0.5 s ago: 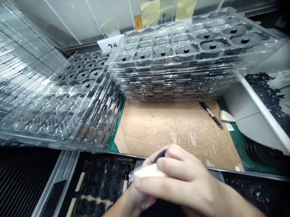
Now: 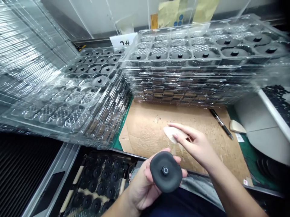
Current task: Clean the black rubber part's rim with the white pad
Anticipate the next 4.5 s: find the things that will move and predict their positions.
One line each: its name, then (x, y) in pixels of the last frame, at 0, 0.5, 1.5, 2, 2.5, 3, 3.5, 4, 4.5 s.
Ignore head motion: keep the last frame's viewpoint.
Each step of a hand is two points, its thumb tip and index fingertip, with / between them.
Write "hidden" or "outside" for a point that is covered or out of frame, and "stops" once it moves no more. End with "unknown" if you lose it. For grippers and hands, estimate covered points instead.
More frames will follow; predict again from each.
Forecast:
black rubber oval part: (165, 172) (152, 159) (150, 174) (176, 201) (201, 214) outside hidden outside (198, 189)
white wedge pad: (173, 133) (168, 138) stops
left hand: (152, 172)/(169, 151) (134, 152)/(153, 139) (158, 201)/(145, 139) outside/(176, 157) outside/(213, 179) outside unknown
right hand: (172, 136)/(166, 127) (170, 138)/(165, 131) (159, 181)/(153, 170) outside/(187, 216) outside outside unknown

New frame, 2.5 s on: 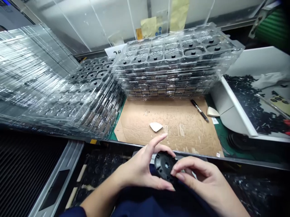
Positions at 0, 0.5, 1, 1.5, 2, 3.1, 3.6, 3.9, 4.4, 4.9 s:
black rubber oval part: (165, 166) (178, 198) outside (173, 190) (170, 156) (139, 125) (130, 113) stops
black rubber oval part: hidden hidden hidden hidden hidden hidden (179, 140) (158, 124) (157, 111) (157, 103)
left hand: (170, 195)/(167, 136) outside/(189, 169) outside (157, 213)/outside (159, 158)/(167, 169) (133, 125)/(138, 130) (126, 114)/(127, 114) (147, 127)/(150, 123) (155, 122)/(166, 120) (156, 114)/(162, 112)
right hand: (177, 175)/(174, 174) outside outside (190, 206)/(187, 215) (181, 159)/(180, 173) unknown

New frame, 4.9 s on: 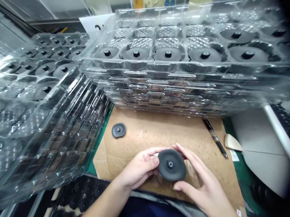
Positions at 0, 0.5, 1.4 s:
black rubber oval part: (171, 165) (164, 149) (114, 212)
left hand: (161, 160)/(170, 151) (157, 151)/(165, 143) (139, 201)/(139, 163)
right hand: (173, 180)/(178, 149) (169, 166)/(172, 143) (148, 192)/(152, 168)

